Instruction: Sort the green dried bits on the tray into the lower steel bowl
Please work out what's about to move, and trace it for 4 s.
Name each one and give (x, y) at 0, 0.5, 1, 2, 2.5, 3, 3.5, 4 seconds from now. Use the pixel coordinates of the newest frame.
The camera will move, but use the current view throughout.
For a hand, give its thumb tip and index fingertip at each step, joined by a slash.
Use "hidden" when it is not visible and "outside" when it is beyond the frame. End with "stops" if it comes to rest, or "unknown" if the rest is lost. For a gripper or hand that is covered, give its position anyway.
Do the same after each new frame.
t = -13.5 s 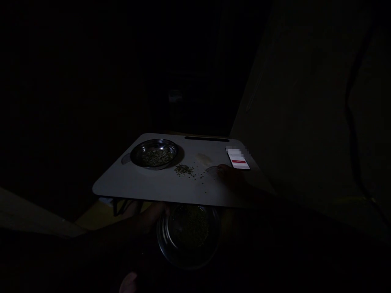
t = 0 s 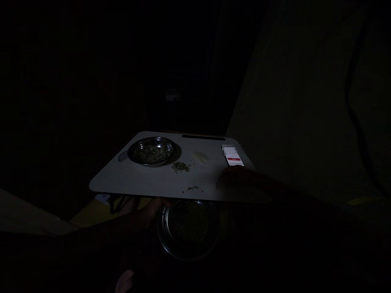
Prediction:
large steel bowl: (189, 226) (188, 227) (188, 227) (187, 227) (184, 228) (183, 226) (186, 220) (185, 218)
small translucent scraper card: (222, 181) (209, 175) (203, 176) (204, 182) (199, 184) (196, 186) (202, 183) (205, 182)
right hand: (227, 178)/(221, 176) (213, 168)/(212, 171) (207, 172)/(209, 176) (208, 181)/(206, 176) (203, 184)/(201, 178) (202, 184)/(199, 178) (209, 176)/(205, 176) (211, 176)/(208, 175)

